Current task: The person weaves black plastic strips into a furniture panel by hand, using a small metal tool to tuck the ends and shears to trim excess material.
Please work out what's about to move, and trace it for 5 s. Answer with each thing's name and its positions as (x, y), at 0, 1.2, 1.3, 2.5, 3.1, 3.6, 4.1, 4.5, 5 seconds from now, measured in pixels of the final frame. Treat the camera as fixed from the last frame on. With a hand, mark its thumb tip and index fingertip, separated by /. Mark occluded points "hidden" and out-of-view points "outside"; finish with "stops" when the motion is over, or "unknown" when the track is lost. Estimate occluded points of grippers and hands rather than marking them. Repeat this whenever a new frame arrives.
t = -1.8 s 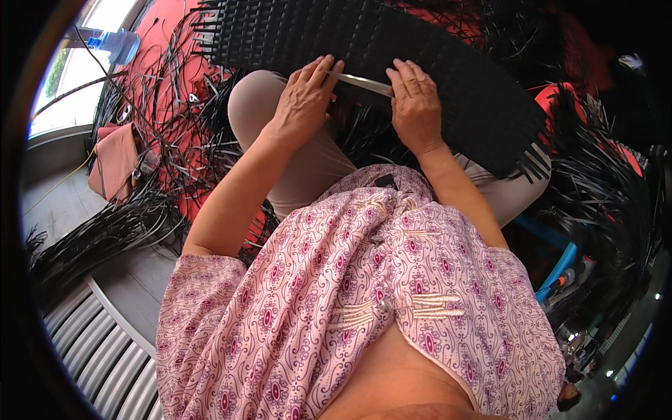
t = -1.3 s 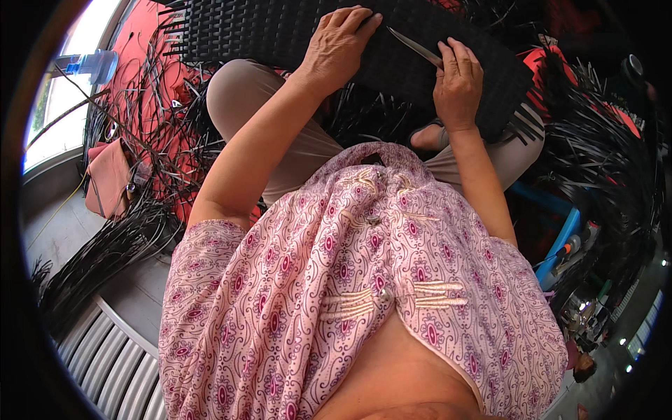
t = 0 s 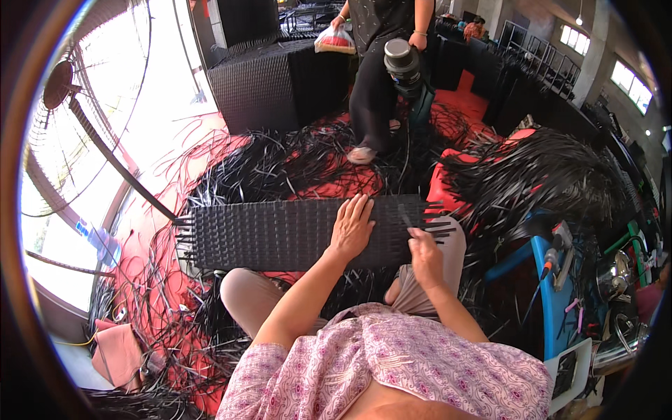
black woven panel: (307, 233) (300, 233) (297, 231) (301, 222) (296, 223) (300, 222) (300, 225) stops
right hand: (413, 241)/(414, 232) (530, 239)/(539, 232) (517, 229)/(527, 221) (407, 180)/(413, 185) (413, 179)/(410, 183) (412, 182)/(408, 186) (413, 185)/(410, 188) stops

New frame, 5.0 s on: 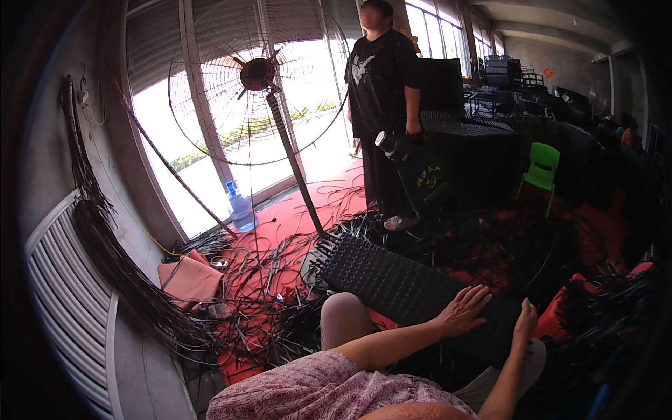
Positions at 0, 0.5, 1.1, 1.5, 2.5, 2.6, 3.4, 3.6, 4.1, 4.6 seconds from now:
left hand: (482, 321)/(490, 293) (482, 321)/(490, 293) (485, 325)/(493, 296) (484, 321)/(490, 293) (466, 302)/(473, 279) (467, 301)/(473, 277) (480, 314)/(484, 286) (486, 313)/(491, 286) (483, 318)/(489, 290) (481, 319)/(488, 290)
right hand: (528, 298)/(526, 301) (529, 298)/(526, 300) (531, 302)/(530, 305) (528, 298)/(526, 301) (506, 276)/(504, 284) (511, 278)/(509, 285) (527, 291)/(523, 300) (530, 290)/(526, 301) (529, 294)/(524, 303) (528, 295)/(524, 300)

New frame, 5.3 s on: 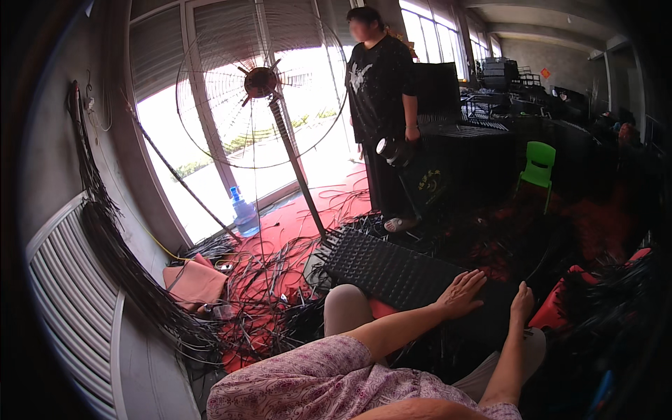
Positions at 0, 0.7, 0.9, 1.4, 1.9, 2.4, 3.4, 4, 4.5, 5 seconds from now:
black woven panel: (418, 282) (420, 281) (420, 281) (423, 279) (421, 280) (422, 284) (436, 296) (429, 295) (417, 290) (419, 291)
left hand: (482, 302)/(486, 274) (480, 301)/(486, 274) (481, 300)/(486, 273) (484, 297)/(488, 270) (484, 298)/(489, 271) (487, 300)/(490, 273) (487, 307)/(490, 282) (498, 310)/(499, 286) (489, 306)/(491, 282) (477, 302)/(479, 281)
right hand: (526, 280)/(522, 287) (525, 279)/(521, 285) (525, 278)/(521, 285) (526, 275)/(522, 284) (527, 276)/(523, 285) (529, 276)/(525, 282) (522, 284)/(524, 285) (519, 290)/(525, 284) (520, 294)/(525, 284) (519, 296)/(524, 287)

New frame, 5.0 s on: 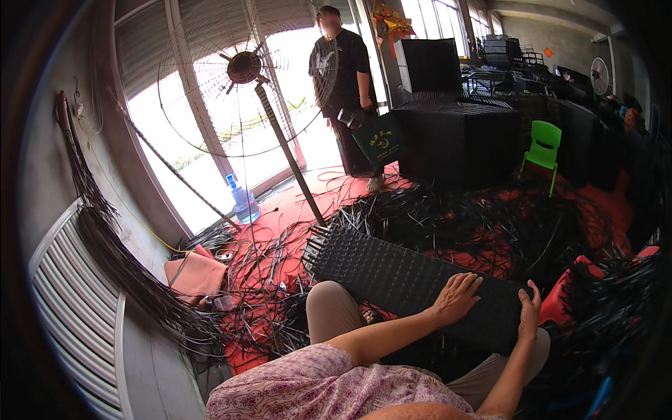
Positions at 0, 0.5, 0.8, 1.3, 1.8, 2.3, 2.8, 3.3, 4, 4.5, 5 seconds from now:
black woven panel: (416, 286) (417, 285) (417, 286) (418, 286) (418, 287) (419, 287) (418, 287) (418, 286) (431, 292) stops
left hand: (478, 299)/(480, 277) (477, 295)/(477, 274) (477, 282)/(476, 275) (474, 284)/(475, 278) (472, 287)/(475, 279) (468, 288)/(473, 279) (468, 289)/(475, 279) (469, 289)/(475, 280) (429, 283)/(431, 265) (436, 282)/(439, 267) (444, 282)/(447, 270)
right hand: (522, 292)/(528, 281) (521, 292)/(528, 282) (520, 292)/(527, 283) (519, 294)/(527, 283) (520, 295)/(527, 283) (490, 288)/(499, 274) (483, 292)/(489, 281) (485, 288)/(488, 284) (485, 283)/(487, 282) (456, 279)/(459, 268) (454, 279)/(456, 275)

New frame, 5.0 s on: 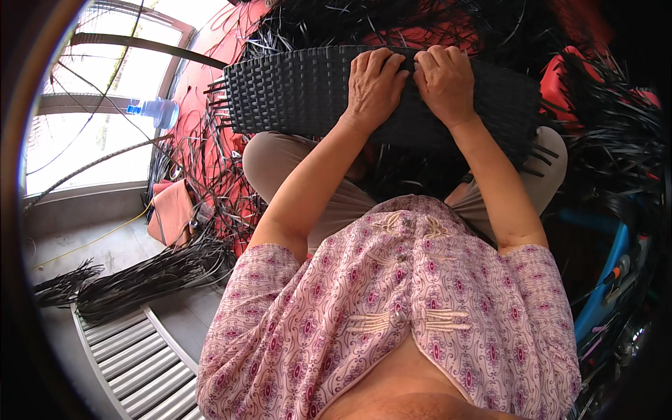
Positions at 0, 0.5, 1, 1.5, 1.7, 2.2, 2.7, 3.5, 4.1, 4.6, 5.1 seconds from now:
black woven panel: (383, 97) (376, 101) (367, 96) (352, 95) (350, 91) (352, 95) (365, 95) (389, 102) (385, 102) (362, 97) (357, 86)
left hand: (404, 75)/(403, 59) (404, 82)/(405, 65) (348, 79)/(345, 57) (350, 76)/(350, 58) (350, 76)/(349, 57) (350, 85)/(351, 65) (373, 80)/(360, 48) (388, 178)/(380, 139) (465, 146)/(471, 102) (382, 135)/(380, 108) (212, 86)/(214, 83)
right hand: (418, 69)/(419, 62) (421, 73)/(419, 67) (355, 72)/(351, 57) (357, 65)/(357, 61) (359, 67)/(356, 60) (359, 74)/(353, 65) (384, 88)/(381, 54) (407, 185)/(411, 151) (472, 135)/(487, 101) (416, 137)/(417, 113) (284, 109)/(267, 76)

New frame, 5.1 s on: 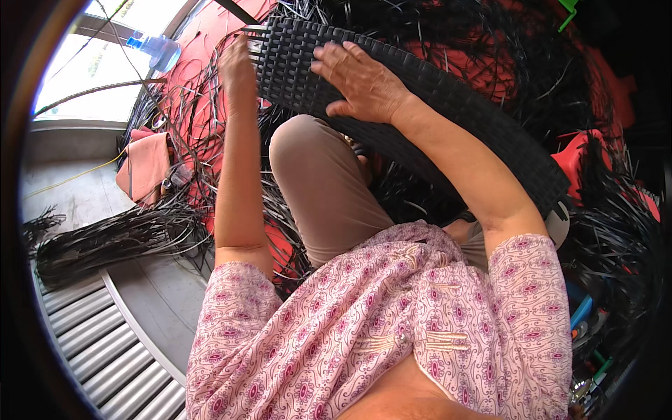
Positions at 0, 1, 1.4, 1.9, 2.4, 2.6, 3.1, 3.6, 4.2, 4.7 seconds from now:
black woven panel: (420, 110) (396, 104) (386, 99) (381, 104) (380, 90) (371, 98) (378, 102) (390, 101) (396, 97) (404, 100)
left hand: (240, 44)/(243, 40) (255, 57)/(270, 63) (254, 64)/(272, 68) (235, 72)/(265, 72) (224, 84)/(254, 80) (225, 84)/(257, 75) (224, 98)/(258, 83) (237, 73)/(254, 68) (240, 68)/(259, 68) (246, 61)/(253, 72)
right hand: (327, 103)/(321, 58) (314, 105)/(291, 62) (296, 137)/(277, 98) (274, 105)/(256, 63) (252, 140)/(242, 116) (237, 86)/(224, 50) (246, 124)/(230, 84) (304, 107)/(290, 57) (316, 150)/(305, 100) (362, 133)/(358, 71)

